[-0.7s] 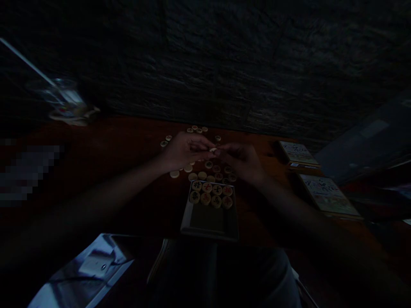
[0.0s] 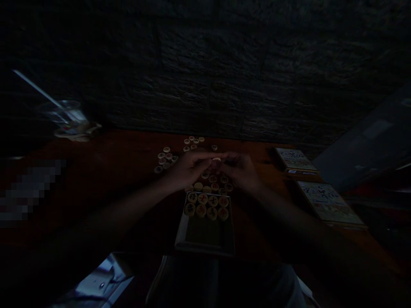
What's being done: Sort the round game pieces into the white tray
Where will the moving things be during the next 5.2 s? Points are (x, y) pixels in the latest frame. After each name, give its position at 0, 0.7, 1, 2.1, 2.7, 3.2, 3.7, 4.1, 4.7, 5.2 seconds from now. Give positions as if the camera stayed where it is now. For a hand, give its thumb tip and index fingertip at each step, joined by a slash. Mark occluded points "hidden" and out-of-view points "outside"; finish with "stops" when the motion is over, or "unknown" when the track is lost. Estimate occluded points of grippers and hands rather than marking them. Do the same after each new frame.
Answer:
left hand: (214, 161)/(225, 155) (216, 163)/(216, 158) (216, 160)/(214, 157) (214, 157)/(215, 150) (220, 167)/(218, 158) (213, 155)/(215, 152) (214, 155)/(216, 152) (215, 156)/(217, 161) (216, 157)/(217, 164) (215, 158)/(217, 164)
right hand: (212, 164)/(213, 163) (212, 159)/(213, 161) (212, 159)/(210, 161) (213, 163)/(212, 155) (211, 159)/(215, 163) (211, 163)/(211, 156) (213, 164)/(211, 155) stops

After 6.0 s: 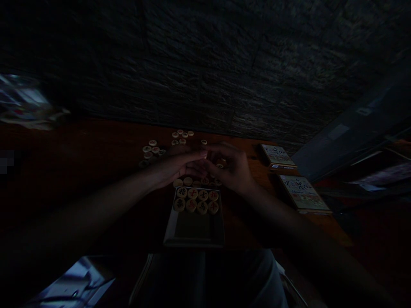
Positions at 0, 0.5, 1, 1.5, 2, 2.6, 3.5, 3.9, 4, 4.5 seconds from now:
left hand: (208, 153)/(209, 161) (208, 152)/(209, 158) (208, 152)/(209, 158) (207, 151)/(211, 156) (209, 154)/(211, 155) (209, 153)/(210, 155) (207, 153)/(210, 154) (205, 151)/(210, 153) (205, 151)/(210, 151) (207, 157)/(209, 149)
right hand: (203, 162)/(200, 150) (203, 163)/(199, 150) (204, 162)/(200, 148) (203, 163)/(199, 151) (203, 162)/(198, 150) (205, 161)/(199, 150) (206, 162)/(199, 149) (205, 158)/(203, 149) (204, 157)/(204, 149) (205, 153)/(204, 152)

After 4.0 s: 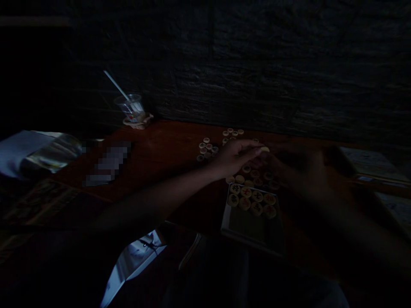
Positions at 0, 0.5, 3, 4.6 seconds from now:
round wooden game piece with black character: (265, 150) (261, 150) hidden (257, 153)
left hand: (263, 150)/(269, 151) (264, 156)/(266, 148) (267, 139)/(268, 142) (257, 155)/(261, 151)

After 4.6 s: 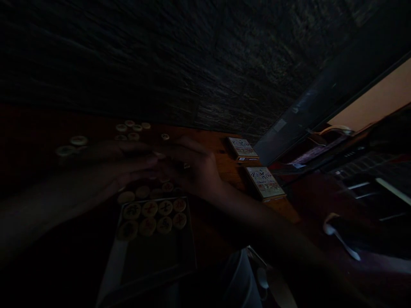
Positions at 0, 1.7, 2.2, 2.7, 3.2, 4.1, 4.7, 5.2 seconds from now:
round wooden game piece with black character: (158, 155) hidden (160, 159) (164, 162) (137, 244) hidden hidden (128, 252)
left hand: (159, 158)/(164, 151) (172, 149)/(171, 144) (159, 156)/(156, 146) (166, 162)/(162, 152) (153, 149)/(156, 155) (165, 168)/(166, 175) (165, 166)/(166, 173) (98, 95)/(114, 104)
right hand: (164, 164)/(154, 154) (170, 160)/(170, 153) (166, 165)/(156, 155) (170, 171)/(160, 161) (159, 246)/(133, 242) (151, 257)/(134, 268) (148, 256)/(129, 268) (209, 151)/(202, 151)

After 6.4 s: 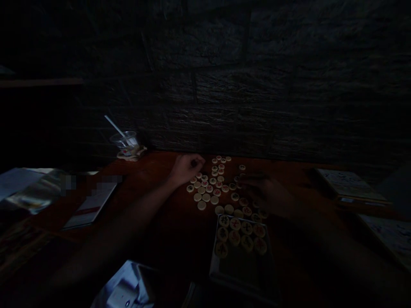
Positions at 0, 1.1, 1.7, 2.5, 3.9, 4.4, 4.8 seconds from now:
round wooden game piece with dark marking: (197, 185) (197, 185) (196, 188) (201, 185) (251, 178) (248, 178) (245, 179)
left hand: (200, 163)/(204, 163) (202, 189)/(205, 187) (198, 191)/(201, 191) (199, 186)/(208, 187) (255, 187)/(256, 175) unknown
right hand: (244, 187)/(234, 183) (259, 178)/(251, 174) (264, 177)/(256, 172) (259, 206)/(250, 204) (247, 176)/(248, 179) unknown

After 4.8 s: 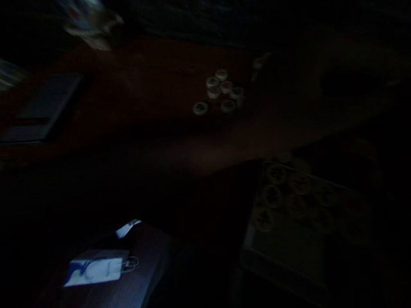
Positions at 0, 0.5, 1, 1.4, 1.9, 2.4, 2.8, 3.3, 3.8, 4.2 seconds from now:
round wooden game piece with dark marking: (408, 80) (390, 83) outside (399, 83) outside outside (407, 82) (393, 93) (392, 87) (399, 94)

